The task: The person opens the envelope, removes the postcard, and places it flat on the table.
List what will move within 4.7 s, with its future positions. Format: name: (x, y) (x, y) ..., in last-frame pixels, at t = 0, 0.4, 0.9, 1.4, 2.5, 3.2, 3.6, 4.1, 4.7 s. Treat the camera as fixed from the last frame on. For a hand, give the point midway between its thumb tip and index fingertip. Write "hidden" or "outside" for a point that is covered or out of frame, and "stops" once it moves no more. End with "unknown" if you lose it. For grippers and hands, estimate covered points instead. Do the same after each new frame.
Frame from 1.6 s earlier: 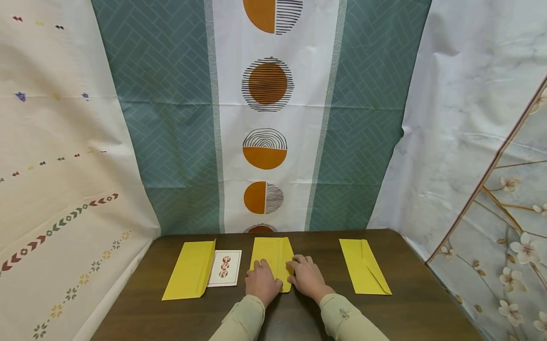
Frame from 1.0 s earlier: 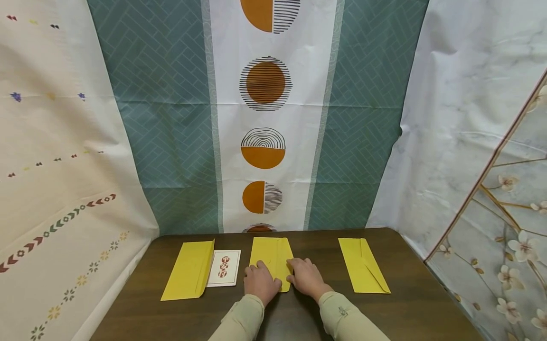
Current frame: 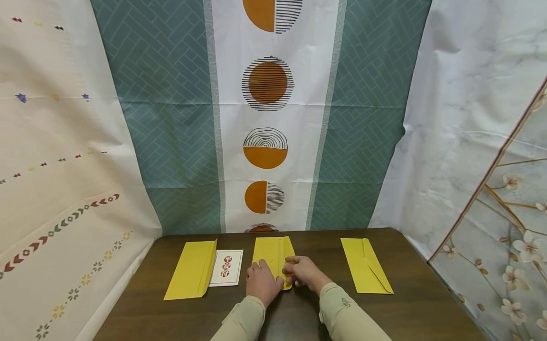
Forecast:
left hand: (269, 274) (270, 268) (269, 272) (270, 271) (271, 272) (272, 273) (272, 273) (271, 276) (280, 283)

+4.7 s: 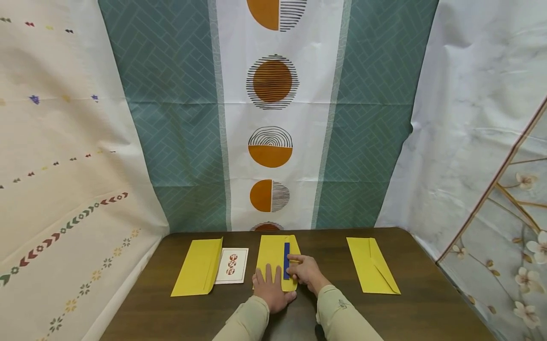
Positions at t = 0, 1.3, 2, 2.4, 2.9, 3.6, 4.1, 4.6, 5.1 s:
blue postcard with white lettering: (286, 260) (288, 258) (290, 257) (290, 257) (291, 256) (292, 257) (297, 256) (307, 255) (314, 254)
right hand: (284, 265) (286, 267) (289, 265) (289, 264) (289, 265) (294, 264) (302, 263) (312, 262) (320, 262)

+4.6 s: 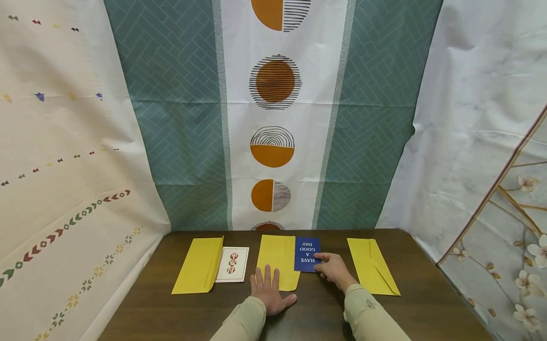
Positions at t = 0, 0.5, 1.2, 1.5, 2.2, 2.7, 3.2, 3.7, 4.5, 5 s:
right hand: (313, 262) (320, 262) (321, 264) (316, 266) (310, 268) (310, 266) (311, 266) (311, 266) (325, 275) (370, 260)

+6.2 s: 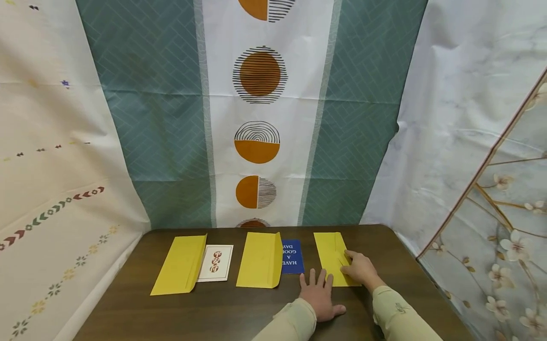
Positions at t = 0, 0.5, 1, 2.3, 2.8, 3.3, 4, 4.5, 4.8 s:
right hand: (342, 261) (340, 262) (342, 263) (349, 262) (349, 262) (350, 262) (356, 261) (354, 265) (353, 266)

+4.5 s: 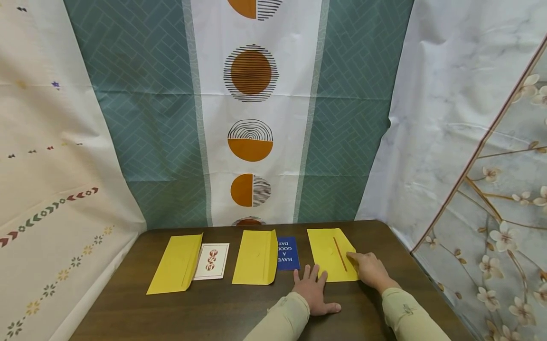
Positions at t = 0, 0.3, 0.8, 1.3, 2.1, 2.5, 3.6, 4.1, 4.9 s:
right hand: (349, 260) (347, 262) (351, 249) (349, 251) (348, 251) (347, 252) (346, 251) (342, 253) (347, 253)

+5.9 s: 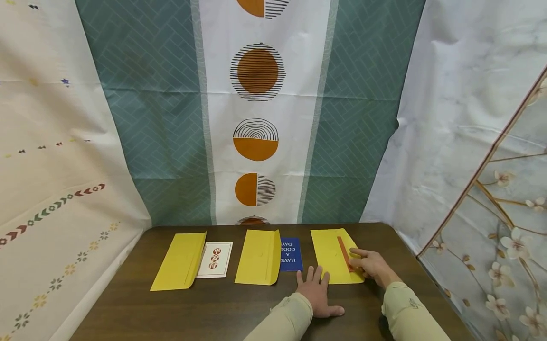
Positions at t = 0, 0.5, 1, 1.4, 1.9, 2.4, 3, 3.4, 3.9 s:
orange postcard: (346, 254) (348, 252) (345, 250) (348, 250) (352, 253) (352, 253) (361, 252) (372, 251) (373, 254)
right hand: (348, 257) (354, 255) (351, 256) (358, 253) (366, 255) (361, 260) (376, 256) (385, 259) (386, 261)

